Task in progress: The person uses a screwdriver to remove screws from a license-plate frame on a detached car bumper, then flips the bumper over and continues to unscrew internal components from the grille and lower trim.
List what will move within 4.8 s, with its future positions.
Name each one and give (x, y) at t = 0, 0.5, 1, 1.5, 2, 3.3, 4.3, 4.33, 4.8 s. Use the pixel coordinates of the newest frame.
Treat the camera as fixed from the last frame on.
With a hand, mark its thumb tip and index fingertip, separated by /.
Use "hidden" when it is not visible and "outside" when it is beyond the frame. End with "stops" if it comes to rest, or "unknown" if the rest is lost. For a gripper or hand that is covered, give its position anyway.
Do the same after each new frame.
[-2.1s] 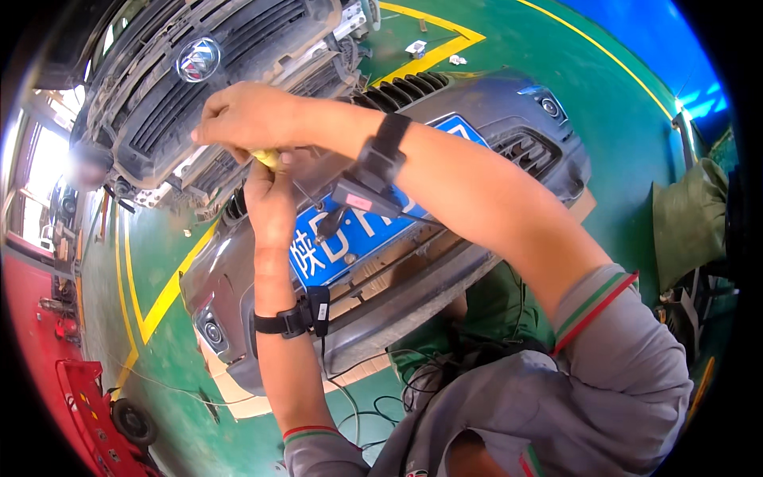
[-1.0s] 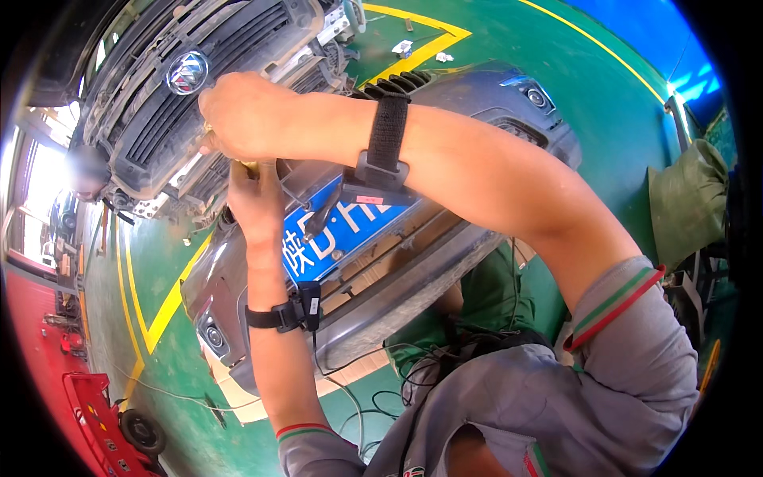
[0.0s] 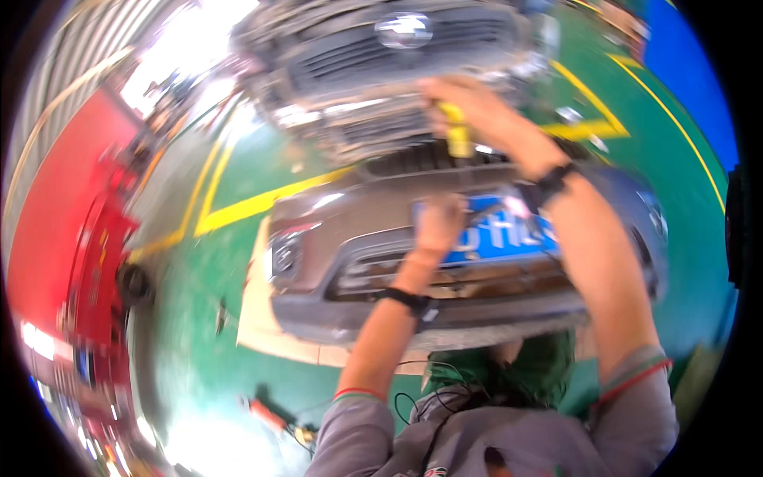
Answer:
yellow-handled screwdriver: (459, 143) (466, 148) (460, 158) (476, 134) (493, 118) (493, 124) (490, 125) stops
left hand: (466, 203)/(463, 200) (481, 205)/(476, 195) (480, 202)/(472, 195) (484, 198)/(477, 191) (485, 201)/(478, 192) (478, 201)/(473, 193) stops
right hand: (428, 82)/(440, 102) (443, 78)/(447, 108) (440, 81)/(455, 114) (452, 93)/(472, 79) (506, 89)/(492, 79) (483, 93)/(490, 85) (475, 57)/(479, 77) (477, 56)/(480, 76) (465, 76)/(489, 71)

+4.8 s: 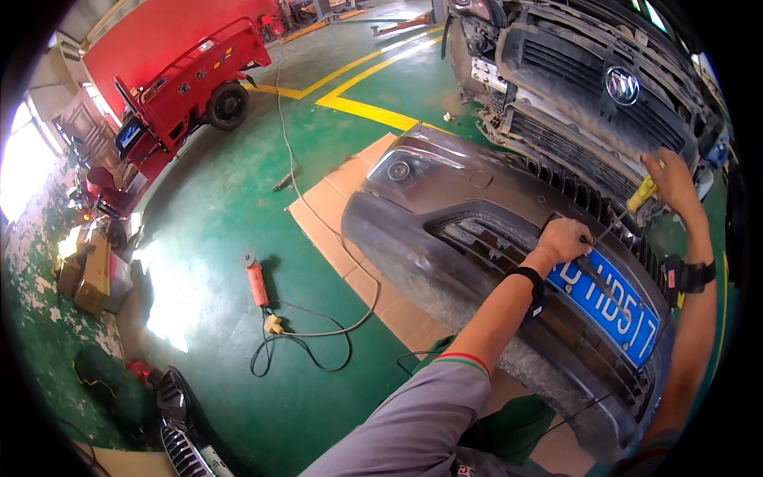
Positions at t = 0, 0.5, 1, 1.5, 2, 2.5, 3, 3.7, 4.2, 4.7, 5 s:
yellow-handled screwdriver: (634, 203) (631, 200) (630, 199) (631, 203) (633, 203) (634, 204) (647, 216) (633, 209) (635, 220) (632, 215) (653, 205)
right hand: (648, 155)/(662, 166) (644, 191)/(642, 175) (642, 173)/(646, 166) (647, 186)/(653, 174) (646, 183)/(652, 176) (646, 178)/(653, 170) (656, 192)/(658, 182) (638, 195)/(643, 179) (641, 191)/(638, 173) (641, 206)/(639, 191) (679, 191)/(682, 184)

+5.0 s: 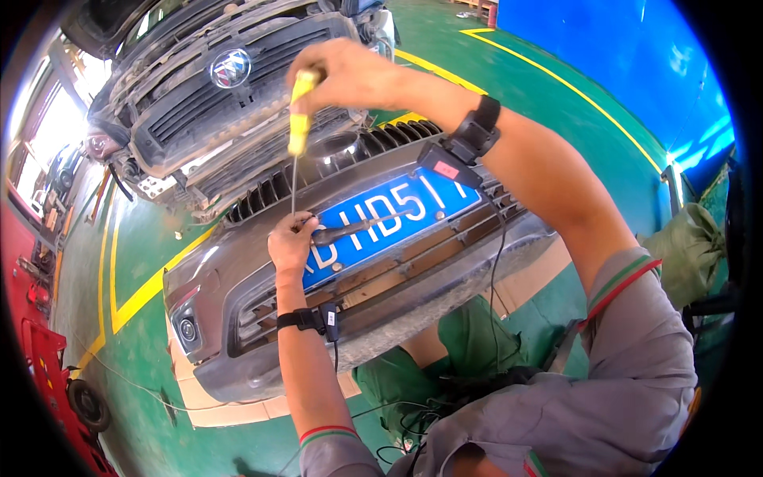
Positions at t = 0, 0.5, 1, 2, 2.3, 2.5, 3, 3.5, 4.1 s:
yellow-handled screwdriver: (298, 141) (408, 134) hidden hidden hidden hidden (486, 177) (546, 259) (522, 308)
small silver screw: hidden hidden hidden (287, 230) (300, 219) (299, 219) hidden hidden (427, 273)
left hand: (311, 222)/(306, 218) (305, 218)/(304, 217) (303, 219)/(302, 219) (303, 219)/(302, 220) (302, 219)/(299, 219) (301, 220)/(298, 219) (297, 220)/(296, 219) (291, 217)/(291, 216) (438, 283)/(441, 276)
right hand: (306, 96)/(309, 83) (404, 156)/(412, 147) (407, 181)/(413, 171) (410, 174)/(412, 170) (412, 174)/(415, 165) (408, 176)/(416, 165) (449, 146)/(453, 153) (525, 210)/(522, 224) (491, 284)/(477, 286)

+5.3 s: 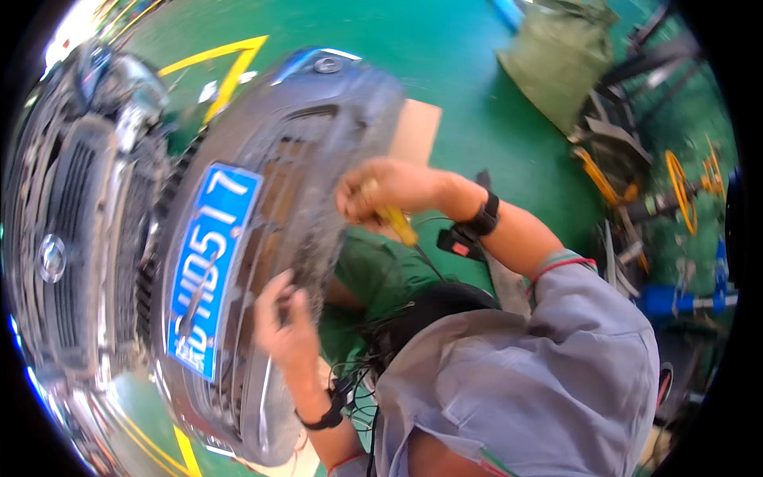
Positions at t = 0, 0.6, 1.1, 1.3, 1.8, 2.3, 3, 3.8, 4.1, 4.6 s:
yellow-handled screwdriver: (405, 233) (503, 255) (526, 254) (529, 247) (494, 261) (494, 253) (389, 106) (336, 180) (320, 177) (321, 180)
left hand: (275, 309)/(264, 295) (228, 365)/(223, 361) (237, 356)/(234, 355) (235, 361)/(233, 359) (238, 362)/(235, 361) (246, 362)/(243, 359) (252, 358)/(247, 355) (241, 372)/(226, 371) (203, 367)/(173, 366) (191, 378)/(188, 383)
right hand: (351, 192)/(344, 194) (481, 248)/(482, 250) (524, 237)/(526, 241) (521, 234)/(522, 238) (488, 246)/(488, 251) (484, 240)/(484, 243) (321, 81)/(316, 81) (261, 211)/(268, 202) stops

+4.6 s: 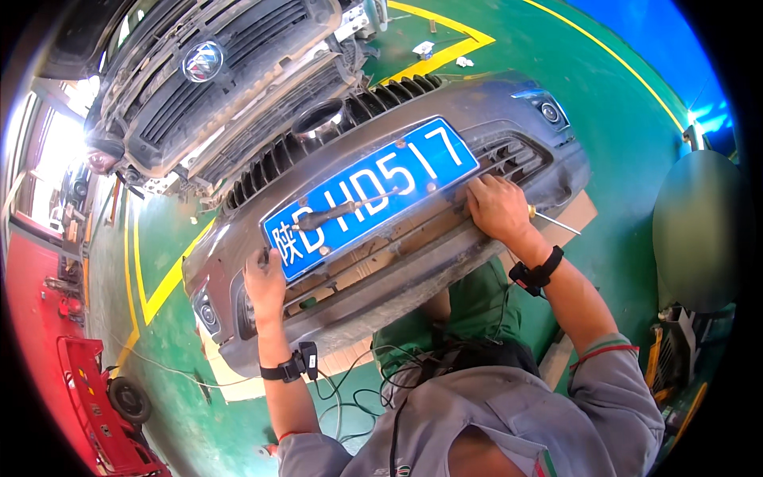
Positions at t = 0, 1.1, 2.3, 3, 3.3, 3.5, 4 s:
black-handled screwdriver: (331, 213) (341, 211) (286, 265) stops
left hand: (276, 250)/(264, 250) (330, 228)/(316, 206) (290, 278)/(278, 276) (288, 277)/(277, 279) (291, 276)/(278, 280) (292, 276)/(278, 282) (294, 280)/(288, 285)

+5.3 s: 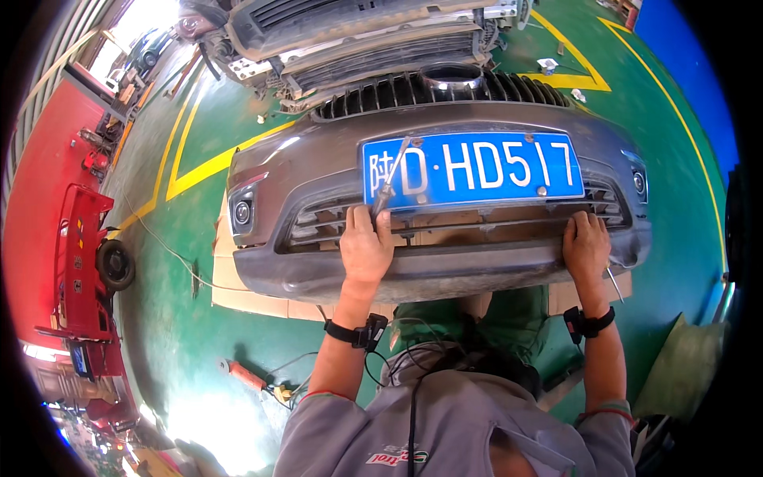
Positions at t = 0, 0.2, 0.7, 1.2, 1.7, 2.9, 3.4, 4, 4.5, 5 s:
black-handled screwdriver: (384, 193) (384, 195) (382, 194) (334, 197) (338, 195) (338, 196) (370, 186) (319, 197) (317, 191) (316, 200)
left hand: (386, 213)/(372, 215) (386, 213)/(371, 215) (383, 213)/(370, 213) (363, 209)/(357, 218) (368, 218)/(357, 220) (365, 218)/(357, 219) (363, 219)/(355, 209) (340, 208)/(339, 214) (334, 202)/(328, 205) (337, 205)/(319, 195)
right hand: (574, 220)/(577, 222) (574, 221)/(578, 222) (573, 221)/(576, 222) (574, 221)/(577, 222) (574, 221)/(578, 224) (573, 220)/(576, 223) (560, 228)/(566, 227) (620, 267)/(619, 264) (542, 348)/(539, 350) (526, 354)/(524, 355)

